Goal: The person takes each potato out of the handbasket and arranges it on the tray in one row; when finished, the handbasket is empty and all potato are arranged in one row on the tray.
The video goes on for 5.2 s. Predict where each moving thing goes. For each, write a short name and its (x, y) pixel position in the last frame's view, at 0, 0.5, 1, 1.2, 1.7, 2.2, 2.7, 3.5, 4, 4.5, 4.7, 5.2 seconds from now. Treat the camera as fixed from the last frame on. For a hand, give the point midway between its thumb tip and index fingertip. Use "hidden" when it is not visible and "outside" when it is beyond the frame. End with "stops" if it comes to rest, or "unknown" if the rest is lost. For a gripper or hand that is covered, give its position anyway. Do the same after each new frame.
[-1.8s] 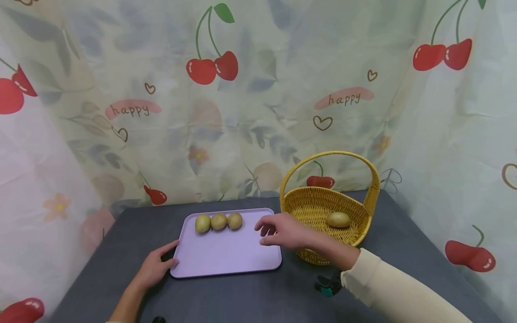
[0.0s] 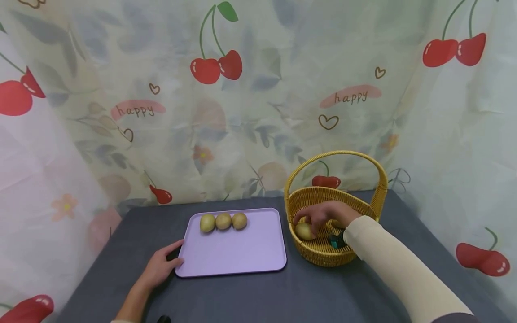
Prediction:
pale yellow potato: (305, 231) (304, 231) (304, 223) (304, 218) (303, 218) (289, 232) (267, 226) (254, 221) stops
right hand: (302, 228) (303, 230) (302, 223) (302, 218) (300, 218) (286, 231) (265, 226) (253, 219) (254, 217) stops

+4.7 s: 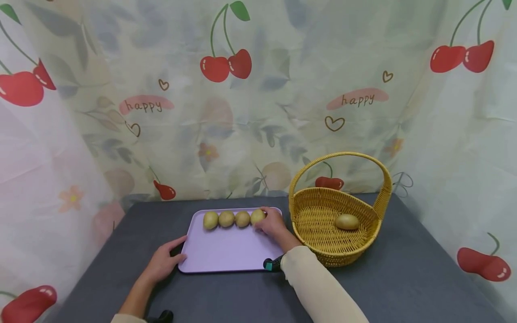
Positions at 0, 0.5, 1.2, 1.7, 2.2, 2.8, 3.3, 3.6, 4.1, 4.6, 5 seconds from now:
oblong yellow-brown potato: (347, 222) (347, 222) (347, 222) (347, 222) (347, 222) (347, 222) (342, 221) (340, 220) (334, 219) (326, 223) (309, 232)
right hand: (258, 216) (259, 214) (260, 225) (288, 224) (323, 220) (334, 217) (335, 223) (333, 222) (320, 216) (313, 217) (300, 229)

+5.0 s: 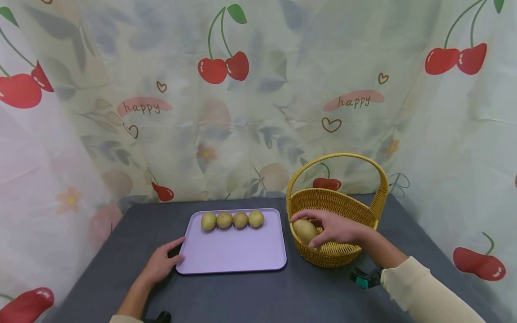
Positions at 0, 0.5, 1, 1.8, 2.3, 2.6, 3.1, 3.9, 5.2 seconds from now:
oblong yellow-brown potato: (306, 231) (270, 237) (263, 231) (265, 229) (268, 223) (268, 222) (269, 221) (270, 216) (269, 214)
right hand: (298, 230) (264, 234) (261, 229) (264, 226) (267, 220) (267, 219) (267, 218) (269, 213) (263, 208)

